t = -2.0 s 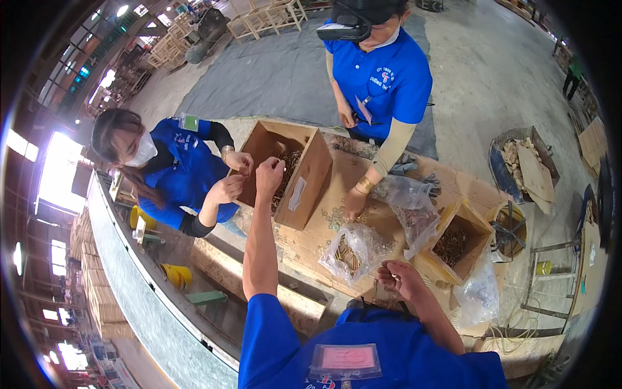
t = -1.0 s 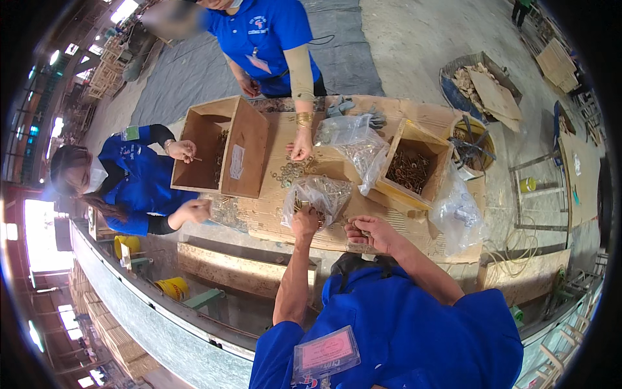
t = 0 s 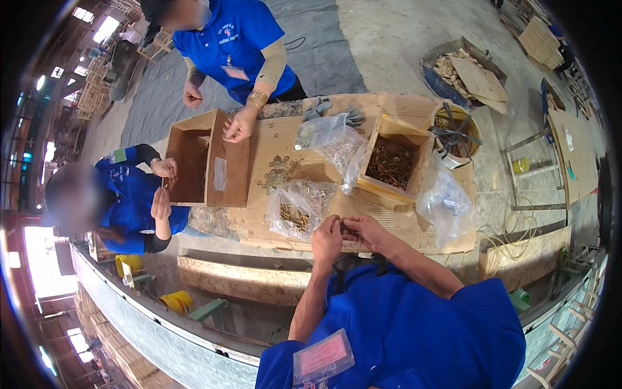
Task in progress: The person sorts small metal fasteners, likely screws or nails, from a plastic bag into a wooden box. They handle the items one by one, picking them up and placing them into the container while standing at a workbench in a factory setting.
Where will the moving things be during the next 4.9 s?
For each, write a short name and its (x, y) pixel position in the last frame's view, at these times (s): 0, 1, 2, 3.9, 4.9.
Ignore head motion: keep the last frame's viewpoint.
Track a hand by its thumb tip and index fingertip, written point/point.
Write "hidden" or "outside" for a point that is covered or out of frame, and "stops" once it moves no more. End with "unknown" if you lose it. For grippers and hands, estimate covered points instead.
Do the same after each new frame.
handful of small metal washers: (351, 230) (342, 221) (342, 228) (347, 225) (342, 219)
brass screw: (339, 220) (329, 212) (296, 219) hidden hidden
brass screw: hidden hidden hidden (335, 212) (188, 153)
left hand: (337, 221)/(337, 215) (326, 208)/(324, 212) (293, 223)/(298, 216) (336, 218)/(334, 211) (187, 155)/(188, 153)
right hand: (345, 220)/(338, 220) (334, 217)/(328, 215) (339, 221)/(335, 220) (341, 211)/(333, 212) (332, 210)/(325, 210)

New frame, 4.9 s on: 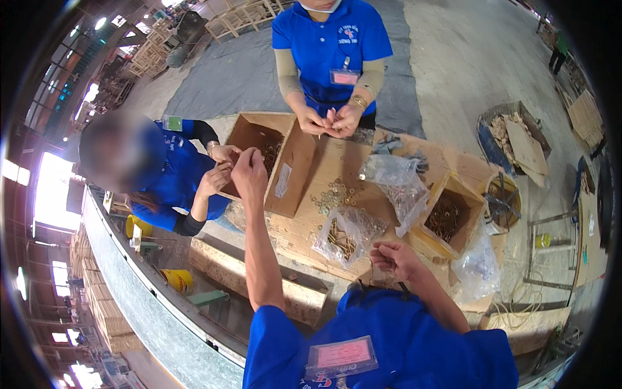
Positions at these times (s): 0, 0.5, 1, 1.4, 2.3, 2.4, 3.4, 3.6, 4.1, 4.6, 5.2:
left hand: (255, 153)/(256, 151) (288, 155)/(286, 156) (325, 225)/(325, 222) (354, 235)/(346, 234) (391, 265)/(395, 261) (394, 263)/(396, 257) (404, 247)/(407, 244) (401, 249)/(404, 246) (399, 247)/(403, 243) (377, 237)/(378, 244) (352, 239)/(345, 237)
right hand: (381, 247)/(373, 245) (381, 249)/(374, 250) (380, 253)/(373, 253) (389, 256)/(383, 253) (392, 262)/(386, 261) (390, 260)/(384, 258) (413, 240)/(403, 240) (408, 243)/(399, 242) (406, 247)/(399, 244) (399, 264)/(396, 258) (390, 260)/(384, 256)

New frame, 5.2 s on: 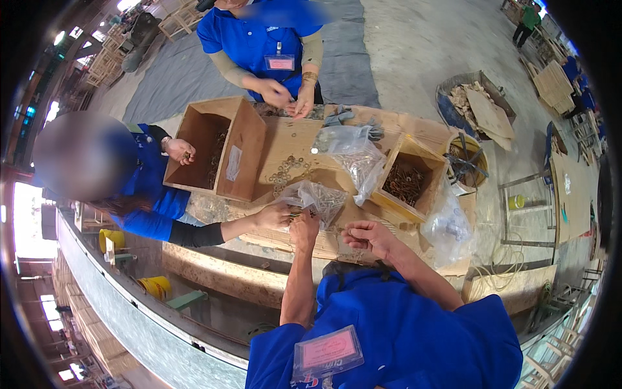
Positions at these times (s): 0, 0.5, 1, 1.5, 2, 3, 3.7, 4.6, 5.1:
handful of small metal washers: (356, 237) (350, 241) hidden hidden hidden hidden (352, 220) (357, 235) hidden
left hand: (315, 215)/(308, 214) (315, 210)/(310, 211) (314, 231)/(308, 230) (314, 219)/(306, 208) (343, 228)/(341, 224) (352, 223)/(355, 225) (223, 146)/(222, 143) (300, 221)/(295, 218) (303, 215)/(299, 213)
right hand: (354, 231)/(348, 227) (349, 234)/(342, 231) (336, 249)/(334, 252) (350, 220)/(345, 223) (346, 238)/(346, 242) (365, 225)/(354, 222) (347, 207)/(340, 207) (353, 223)/(346, 225) (348, 224)/(343, 226)

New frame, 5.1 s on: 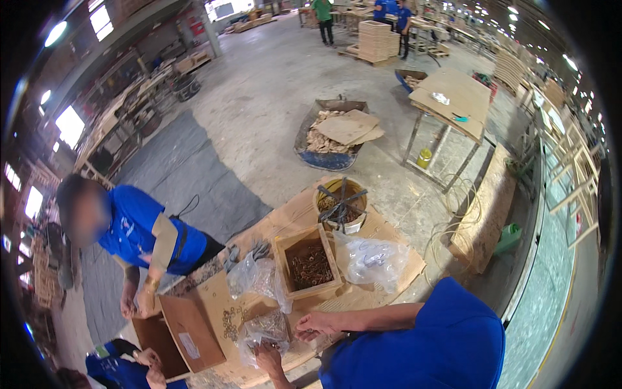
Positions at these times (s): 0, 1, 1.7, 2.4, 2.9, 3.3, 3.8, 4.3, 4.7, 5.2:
left hand: (265, 344)/(262, 345) (293, 329)/(295, 326) (298, 330)/(295, 323) (266, 350)/(266, 351) (271, 339)/(270, 342) (298, 342)/(296, 341) (304, 328)/(301, 325) unknown
right hand: (296, 328)/(294, 332) (301, 325)/(296, 329) (298, 327)/(293, 329) (311, 325)/(304, 325) (291, 329)/(289, 329) (292, 328)/(293, 331) (301, 318)/(298, 320) (298, 311)/(295, 314) (326, 291)/(325, 293) (343, 299)/(342, 301)

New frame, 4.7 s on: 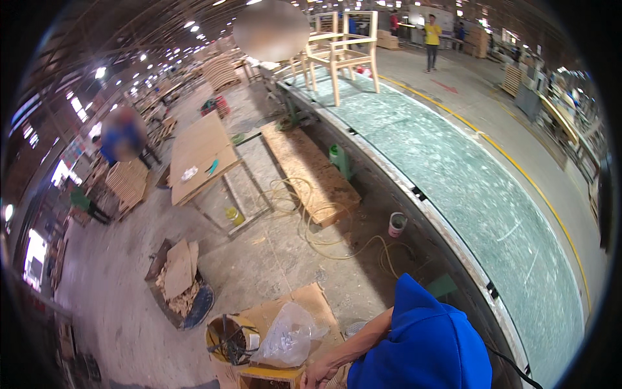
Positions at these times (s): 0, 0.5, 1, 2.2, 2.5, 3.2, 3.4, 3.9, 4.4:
right hand: outside (312, 379)/(314, 380) (290, 385)/(292, 386) (313, 379)/(316, 380) (305, 388)/(308, 388) outside outside outside outside

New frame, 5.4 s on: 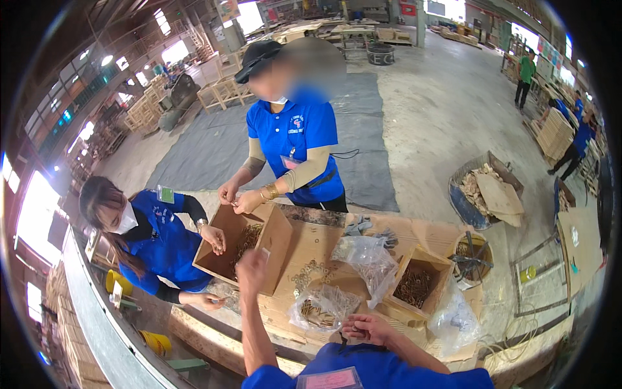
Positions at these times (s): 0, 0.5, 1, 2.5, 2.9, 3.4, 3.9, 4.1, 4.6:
handful of small metal washers: (358, 328) (361, 342) (373, 345) (371, 334) (367, 332) (367, 330) (368, 336) (363, 341) hidden
brass screw: hidden hidden hidden (360, 322) (358, 320) (357, 317) (310, 322) hidden hidden
left hand: (268, 258)/(268, 255) (332, 309)/(322, 299) (317, 313)/(316, 311) (363, 325)/(360, 319) (359, 325)/(359, 318) (351, 319)/(362, 317) (306, 320)/(308, 319) (308, 315)/(305, 317) (319, 308)/(310, 308)
right hand: (357, 323)/(349, 318) (358, 338)/(349, 334) (368, 337)/(363, 336) (366, 324)/(358, 325) (365, 317)/(356, 321) (365, 318)/(356, 319) (368, 327)/(361, 323) (362, 334)/(356, 331) (354, 328)/(348, 330)

